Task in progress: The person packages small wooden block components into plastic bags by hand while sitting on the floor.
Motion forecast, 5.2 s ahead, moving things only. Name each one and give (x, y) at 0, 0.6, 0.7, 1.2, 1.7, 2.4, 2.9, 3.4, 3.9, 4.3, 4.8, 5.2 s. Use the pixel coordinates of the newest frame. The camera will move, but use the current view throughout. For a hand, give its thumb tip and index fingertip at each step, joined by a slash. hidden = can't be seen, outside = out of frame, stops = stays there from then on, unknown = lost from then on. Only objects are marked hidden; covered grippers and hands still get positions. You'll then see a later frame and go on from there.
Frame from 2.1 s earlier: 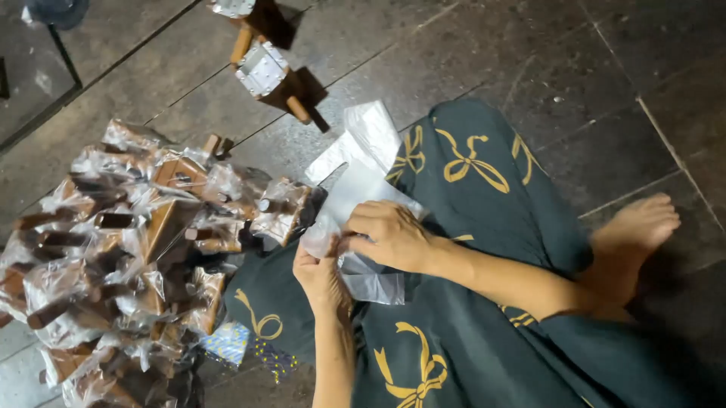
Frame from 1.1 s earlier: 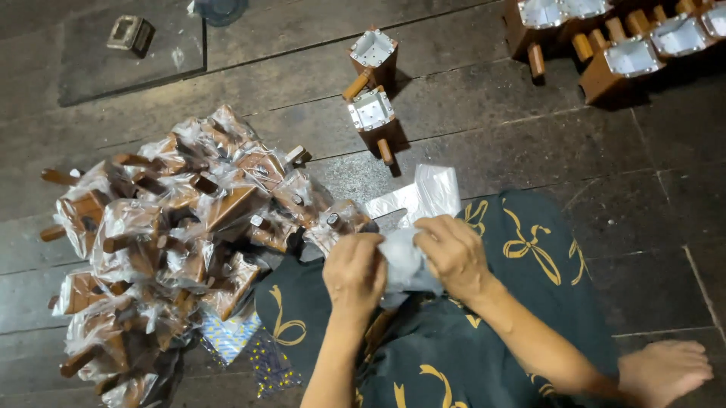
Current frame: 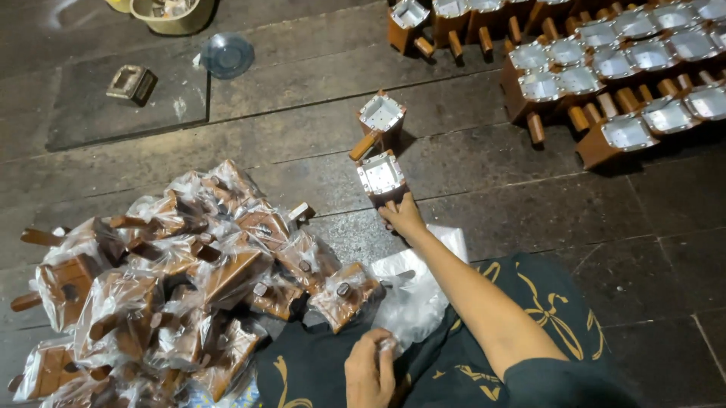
wooden block with handle and metal top: (385, 181) (434, 239) (437, 288) (432, 356) (420, 349) (405, 345) (398, 343) (407, 333) (411, 326) (412, 318) stops
clear plastic bag: (408, 311) (399, 298) (389, 309) (376, 312) (383, 313) (376, 319) (381, 318) (393, 323) (403, 324) (408, 319) stops
left hand: (384, 345)/(390, 337) (376, 335)/(372, 316) (374, 337)/(371, 319) (380, 372)/(392, 365) (365, 341)/(372, 339) (357, 342)/(365, 343) (366, 366)/(373, 368) (404, 353)/(406, 351) (439, 370)/(435, 361) (402, 348)/(389, 336) (403, 348)/(389, 330) (402, 343)/(396, 341)
right hand: (380, 208)/(395, 199) (459, 273)/(450, 241) (467, 309)/(443, 259) (467, 342)/(419, 301) (446, 351)/(417, 279) (428, 356)/(405, 286) (432, 341)/(413, 291) (440, 343)/(427, 289) (412, 318)/(428, 278) (429, 324)/(448, 305) (448, 278)/(447, 281) (420, 304)/(454, 269)

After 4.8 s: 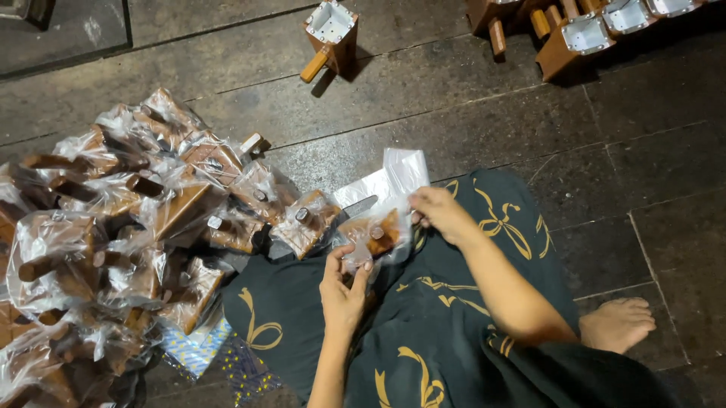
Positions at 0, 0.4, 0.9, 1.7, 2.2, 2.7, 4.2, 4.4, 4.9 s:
left hand: (366, 267)/(352, 252) (365, 262)/(360, 262) (329, 246)/(331, 248) (340, 230)/(336, 226) (365, 232)/(363, 216) (355, 232)/(341, 216) (326, 238)/(326, 241) (337, 231)/(340, 233) (355, 229)/(358, 218)
right hand: (410, 202)/(410, 205) (382, 225)/(415, 190) (412, 216)/(420, 217) (380, 219)/(376, 209) (354, 231)/(349, 220) (362, 211)/(357, 213) (399, 225)/(401, 226) (388, 211)/(388, 209) (363, 201)/(362, 203)

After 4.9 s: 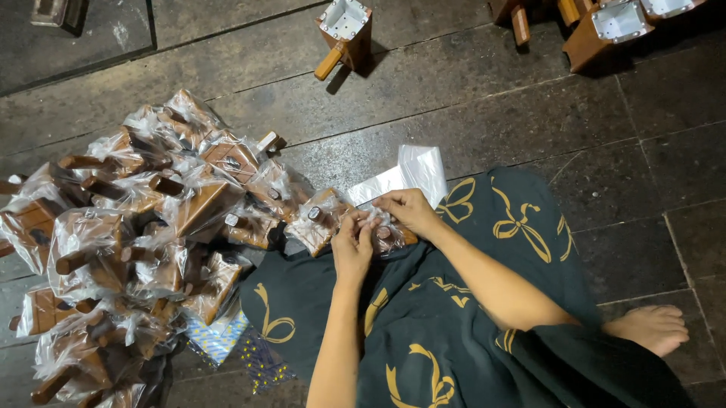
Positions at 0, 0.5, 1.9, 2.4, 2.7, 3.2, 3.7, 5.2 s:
wooden block with handle and metal top: (386, 233) (382, 232) (375, 238) (338, 259) (119, 381) (164, 388) outside outside
clear plastic bag: (383, 230) (380, 230) (373, 235) (342, 256) (119, 381) (163, 386) outside outside
clear plastic bag: hidden hidden hidden hidden hidden hidden (404, 199) (380, 216)
left hand: (367, 227)/(370, 216) (365, 224)/(356, 208) (355, 227)/(354, 222) (363, 246)/(357, 234) (217, 332)/(198, 336) outside (204, 334)/(168, 350) (379, 241)/(382, 229)
right hand: (375, 198)/(375, 199) (377, 206)/(371, 198) (397, 213)/(388, 207) (419, 186)/(414, 178) (424, 177)/(422, 168) (412, 192)/(428, 164) (424, 182)/(429, 183) (397, 206)/(402, 196)

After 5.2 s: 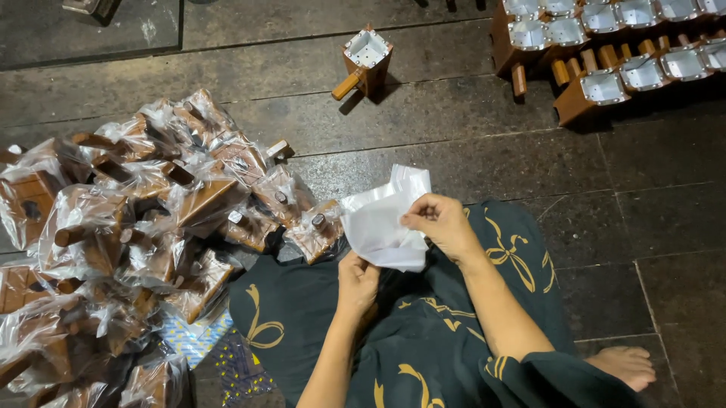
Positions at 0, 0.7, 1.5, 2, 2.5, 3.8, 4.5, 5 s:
clear plastic bag: (383, 229) (403, 235) (413, 261) (377, 244) (408, 264) (381, 239) (367, 241) (372, 247)
left hand: (379, 254)/(383, 242) (398, 247)/(388, 222) (402, 268)/(410, 238) (436, 299)/(420, 215) (317, 286)/(346, 271) (370, 247)/(358, 252) (325, 247)/(318, 239) (361, 247)/(369, 242)
right hand: (401, 221)/(407, 212) (402, 235)/(412, 211) (447, 267)/(443, 277) (412, 259)/(398, 264) (483, 184)/(483, 181) (368, 255)/(372, 251) (409, 215)/(417, 222) (377, 253)/(382, 254)

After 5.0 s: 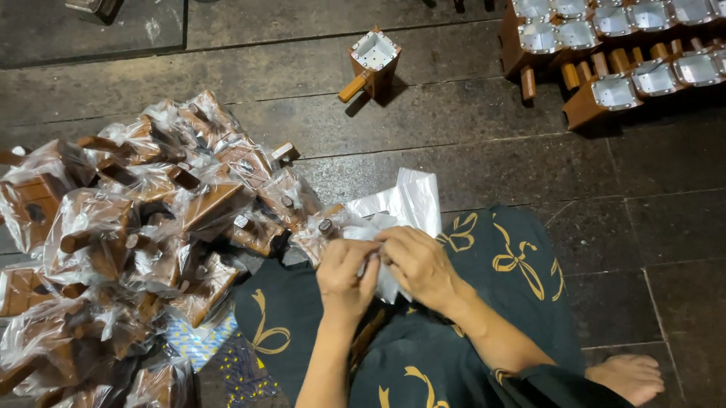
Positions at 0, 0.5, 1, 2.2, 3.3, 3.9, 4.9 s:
wooden block with handle and metal top: (374, 62) (374, 62) (374, 62) (404, 86) (399, 257) (393, 249) (391, 245)
clear plastic bag: (380, 252) (385, 227) (408, 246) hidden (361, 241) (376, 249) (389, 245)
left hand: (368, 251)/(377, 247) (335, 224)/(329, 221) (378, 264)/(376, 252) unknown
right hand: (385, 257)/(389, 259) (441, 207)/(435, 195) (430, 207)/(430, 200) (404, 121)/(411, 123) (423, 272)/(413, 210) (423, 262)/(428, 207) (406, 218)/(425, 212)

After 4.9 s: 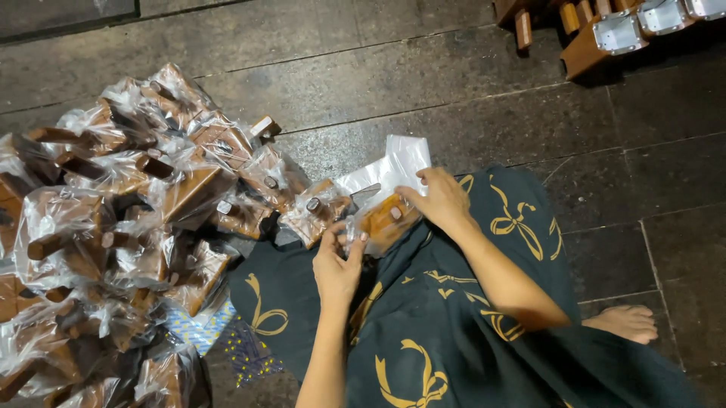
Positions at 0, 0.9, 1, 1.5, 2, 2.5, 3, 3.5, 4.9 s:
wooden block with handle and metal top: (386, 221) (404, 209) (404, 209) (395, 200) (391, 197) (389, 198) (394, 212) stops
clear plastic bag: (383, 220) (391, 217) (394, 215) (398, 207) (392, 196) (390, 199) (395, 216) (388, 220) (394, 208)
left hand: (363, 237)/(348, 228) (336, 223)/(339, 223) (345, 220)/(345, 219) (360, 225)/(359, 228) (352, 191)/(359, 198) (360, 183)/(351, 179) (376, 183)/(372, 164) (377, 196)/(367, 174) (358, 203)/(356, 201)
right hand: (399, 190)/(418, 181) (433, 198)/(435, 198) (433, 192)/(433, 193) (442, 176)/(439, 172) (434, 144)/(426, 155) (407, 147)/(406, 146) (375, 181)/(376, 190) (387, 175)/(385, 179) (415, 181)/(415, 180)

